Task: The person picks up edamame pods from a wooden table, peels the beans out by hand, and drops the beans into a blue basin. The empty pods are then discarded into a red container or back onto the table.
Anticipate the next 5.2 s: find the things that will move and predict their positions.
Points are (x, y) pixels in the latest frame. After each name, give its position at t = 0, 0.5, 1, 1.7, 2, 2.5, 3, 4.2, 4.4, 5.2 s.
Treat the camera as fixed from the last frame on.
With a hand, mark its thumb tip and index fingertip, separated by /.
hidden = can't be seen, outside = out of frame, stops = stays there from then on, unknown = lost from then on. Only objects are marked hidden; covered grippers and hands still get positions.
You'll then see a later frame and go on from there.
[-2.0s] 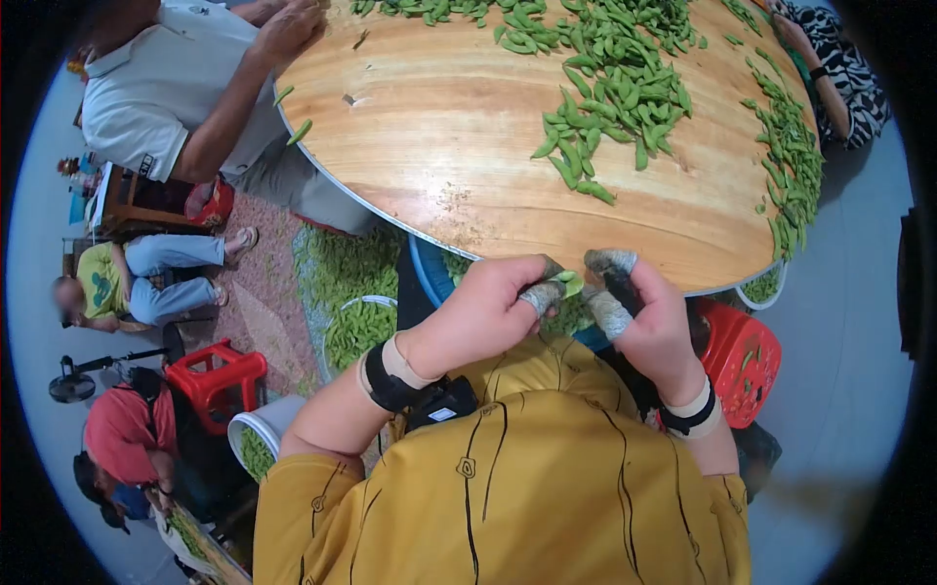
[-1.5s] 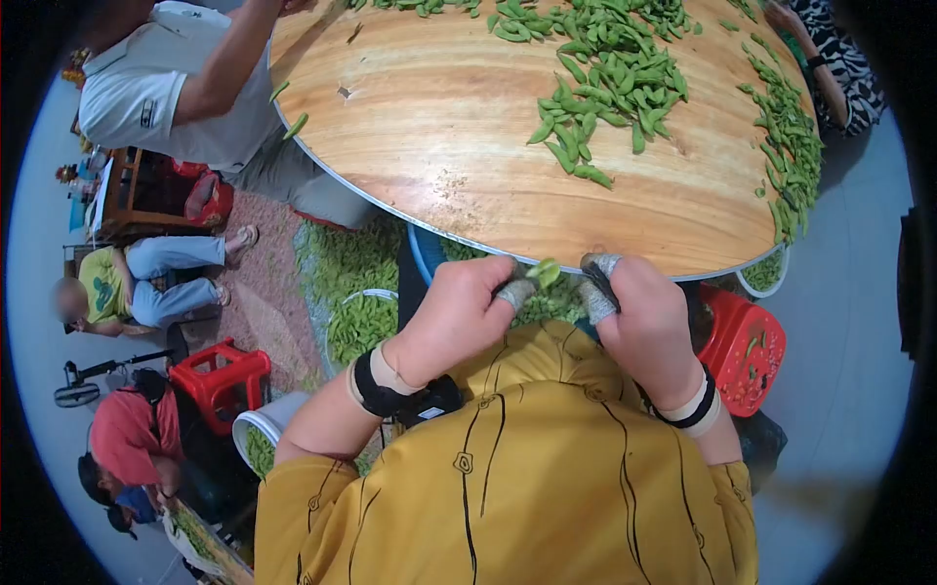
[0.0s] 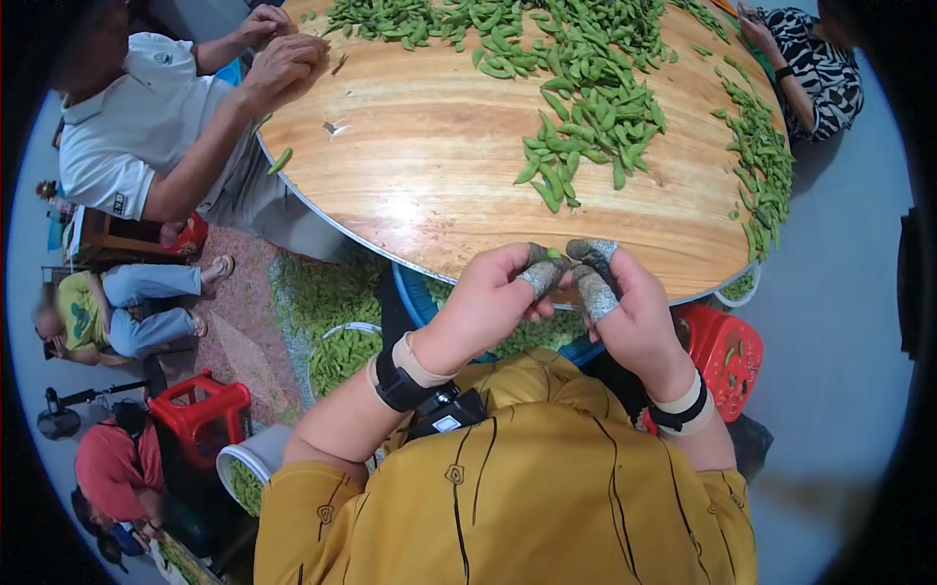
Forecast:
small black knife: (602, 269) (596, 278) (591, 280) (591, 281) (595, 288) (598, 290) (597, 296) (581, 313) (573, 336) (638, 252)
green edamame pod: (553, 254) (552, 258) (564, 271) (567, 271) (569, 279) (571, 280) (569, 283) (558, 313) (513, 345) hidden
left hand: (547, 272)/(563, 273) (543, 280)/(556, 270) (539, 291)/(545, 277) (544, 296)/(551, 280) (539, 302)/(552, 283) (538, 300)/(555, 287) (553, 296)/(563, 299) (537, 335)/(549, 331) (471, 359)/(481, 347) (528, 304)/(553, 292)
right hand: (586, 286)/(576, 259) (594, 299)/(571, 261) (589, 301)/(564, 260) (594, 301)/(569, 266) (597, 311)/(572, 272) (602, 315)/(573, 278) (598, 317)/(574, 284) (578, 334)/(586, 311) (561, 351)/(571, 330) (617, 274)/(619, 264)

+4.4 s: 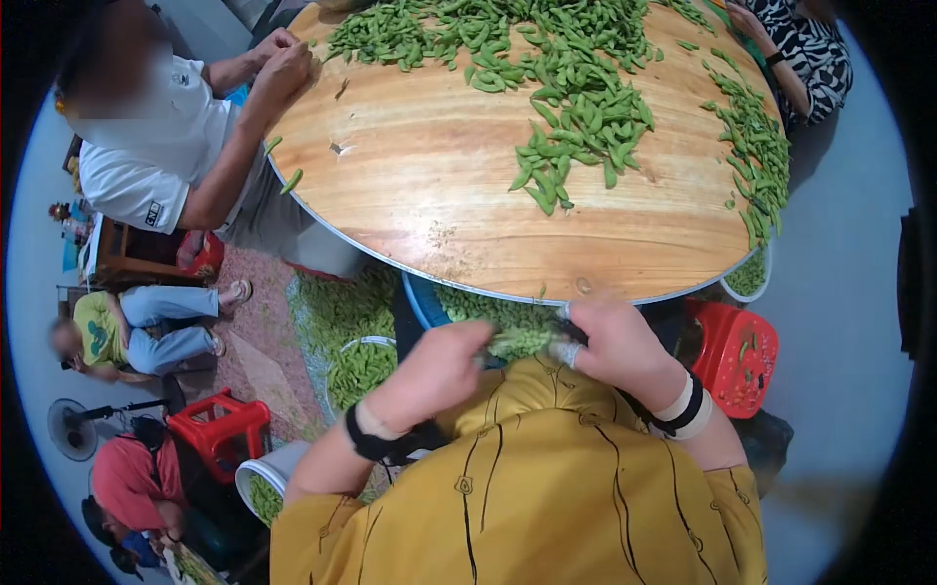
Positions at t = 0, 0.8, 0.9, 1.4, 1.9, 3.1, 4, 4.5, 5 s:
small black knife: (572, 331) (630, 245) (674, 267) (671, 210) (625, 198) (592, 262) (589, 292) (585, 305) (566, 333)
green edamame pod: hidden hidden hidden hidden hidden (556, 248) (560, 287) (560, 322) (450, 350)
left hand: (475, 357)/(484, 344) (525, 301)/(548, 287) (532, 316)/(548, 307) (401, 329)/(412, 307) (440, 317)/(451, 287) (539, 270)/(550, 261) (543, 293)/(548, 305) (545, 318)/(555, 328) (448, 359)/(437, 351)
right hand: (561, 345)/(570, 325) (611, 268)/(613, 258) (655, 284)/(654, 275) (663, 221)/(667, 210) (609, 209)/(614, 210) (593, 288)/(563, 240) (565, 309)/(560, 290) (565, 332)/(564, 307) (569, 340)/(560, 330)

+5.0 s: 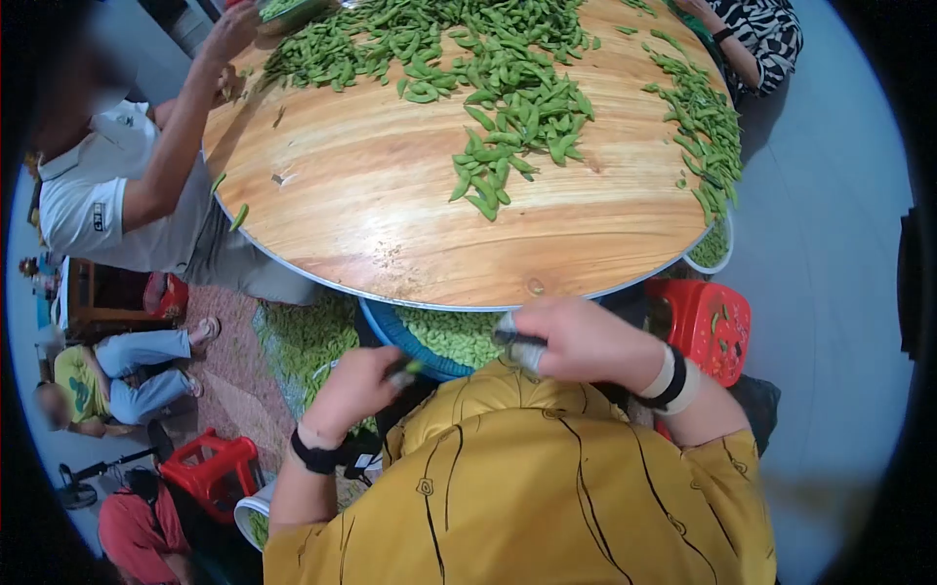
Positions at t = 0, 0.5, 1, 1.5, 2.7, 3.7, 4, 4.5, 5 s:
small black knife: (521, 338) (576, 149) (608, 283) hidden hidden (547, 300) (544, 310) (539, 326) (521, 355)
green edamame pod: hidden hidden (572, 290) (599, 261) (584, 281) hidden hidden (514, 327) (437, 349)
left hand: (410, 377)/(399, 370) (408, 359)/(412, 338) (561, 272)/(563, 303) (594, 271)/(593, 273) (559, 297)/(559, 286) (524, 333)/(534, 338) (484, 367)/(514, 360) (489, 356)/(515, 336) (425, 372)/(425, 361)
right hand: (526, 344)/(515, 335) (568, 163)/(583, 158) (599, 302)/(588, 279) (605, 307)/(608, 281) (608, 315)/(594, 306) (552, 326)/(547, 319) (543, 352)/(543, 336) (534, 342)/(544, 324) (520, 354)/(524, 339)

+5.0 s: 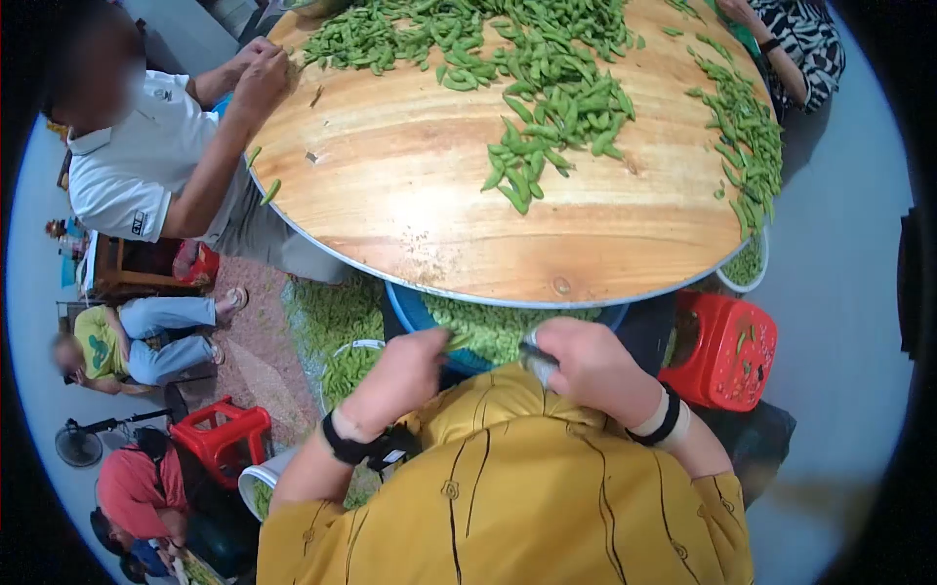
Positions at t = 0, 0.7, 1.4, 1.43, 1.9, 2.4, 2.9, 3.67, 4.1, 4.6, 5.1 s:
small black knife: (539, 354) (596, 160) (598, 260) (598, 261) (591, 274) (589, 269) (582, 278) (580, 291) (558, 339) (559, 330) (562, 302)
green edamame pod: hidden (563, 162) (525, 236) (526, 237) (555, 258) (554, 258) (556, 277) (541, 316) (527, 323) (533, 332) hidden
left hand: (441, 361)/(442, 350) (471, 310)/(482, 292) (530, 257)/(545, 247) (531, 260)/(546, 249) (546, 286)/(561, 269) (538, 281)/(549, 268) (545, 297)/(549, 299) (526, 327)/(540, 328) (506, 350)/(524, 318) (504, 365)/(536, 293) (390, 361)/(397, 341)
right hand: (538, 353)/(543, 338) (583, 177)/(589, 175) (588, 276)/(579, 242) (590, 280)/(578, 243) (597, 304)/(565, 249) (594, 299)/(561, 245) (579, 296)/(552, 269) (559, 313)/(554, 290) (550, 346)/(553, 332) (538, 360)/(545, 332) (560, 310)/(553, 282)

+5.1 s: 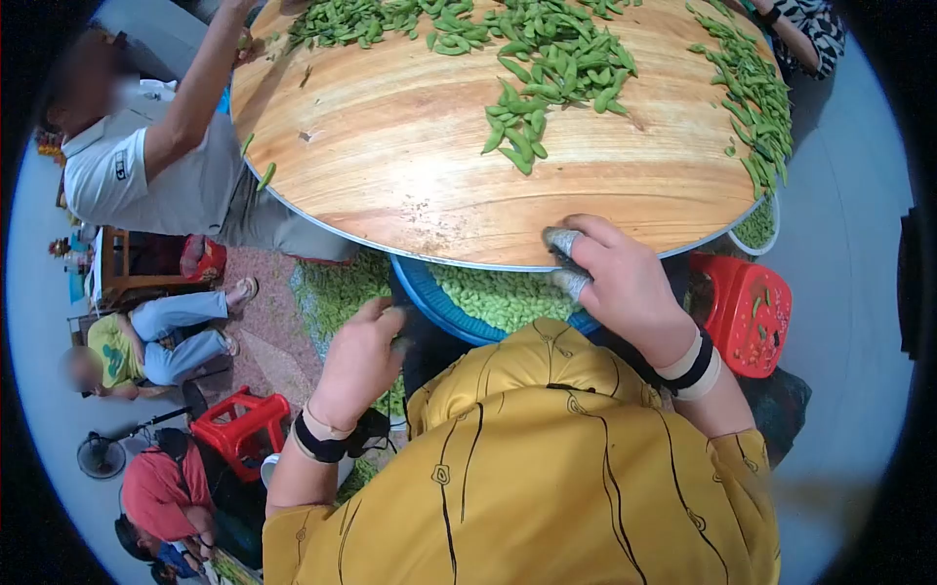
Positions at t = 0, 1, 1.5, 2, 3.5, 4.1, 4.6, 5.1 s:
small black knife: (572, 265) (720, 294) (626, 249) (614, 249) (542, 341) (558, 305) (571, 297) (577, 297)
green edamame pod: hidden (518, 139) (594, 227) (586, 237) (522, 350) (533, 322) (534, 317) (547, 314)
left hand: (397, 337)/(404, 316) (509, 158)/(502, 131) (576, 256)/(585, 235) (557, 255)/(562, 239) (504, 354)/(506, 370) (533, 337)/(533, 347) (515, 328)/(542, 320) (532, 316)/(546, 314)
right hand: (571, 274)/(563, 244) (704, 297)/(710, 284) (628, 281)/(598, 228) (612, 276)/(582, 236) (540, 368)/(554, 336) (547, 326)/(551, 338) (550, 320)/(551, 325) (557, 317)/(553, 310)

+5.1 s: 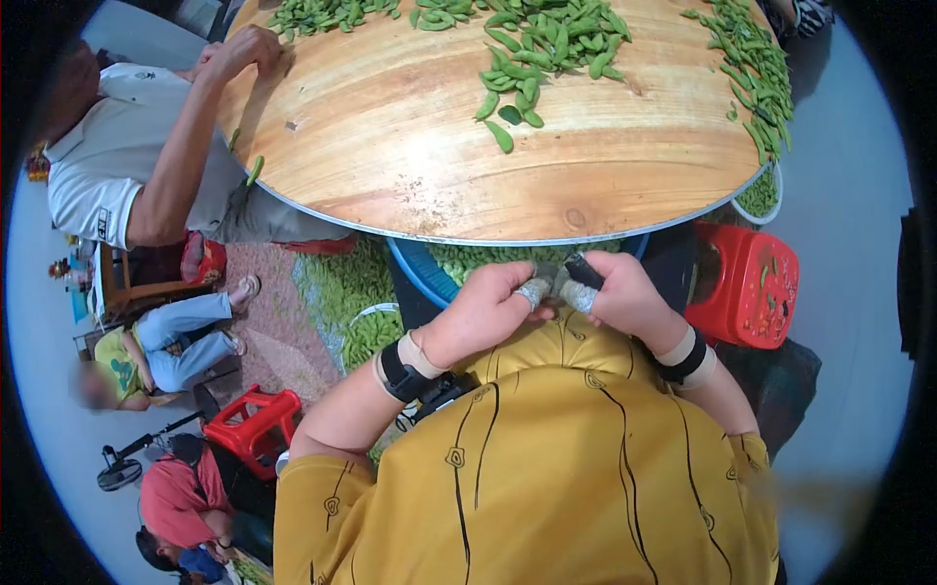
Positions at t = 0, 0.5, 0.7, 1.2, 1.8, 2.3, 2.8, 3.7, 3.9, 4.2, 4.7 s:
small black knife: (584, 271) (563, 285) (554, 229) (521, 179) (566, 229) (566, 244) (553, 266) (585, 129) (553, 146) (559, 147) (605, 168)
green edamame pod: (553, 290) (522, 291) hidden hidden hidden hidden hidden hidden hidden hidden hidden
green edamame pod: (501, 136) (501, 136) (501, 136) (499, 201) (527, 213) (528, 232) (531, 275) hidden hidden hidden hidden
green edamame pod: (531, 118) (531, 118) (531, 118) (531, 118) (531, 118) (531, 118) (531, 118) (523, 164) (525, 165) (532, 177) (554, 197)
left hand: (537, 292)/(553, 290) (485, 306)/(518, 281) (389, 332)/(406, 314) (436, 259)/(439, 215) (509, 238)/(524, 225) (495, 224)/(519, 235) (524, 265)/(532, 276) (490, 205)/(491, 183) (496, 191)/(497, 163) (490, 195)/(502, 169) (392, 258)/(403, 234)
right hand: (564, 292)/(559, 285) (563, 298)/(564, 279) (549, 249)/(552, 230) (511, 205)/(523, 194) (569, 253)/(535, 215) (549, 250)/(533, 216) (549, 288)/(555, 265) (580, 150)/(590, 133) (542, 158)/(544, 138) (544, 175)/(542, 158) (577, 194)/(570, 187)

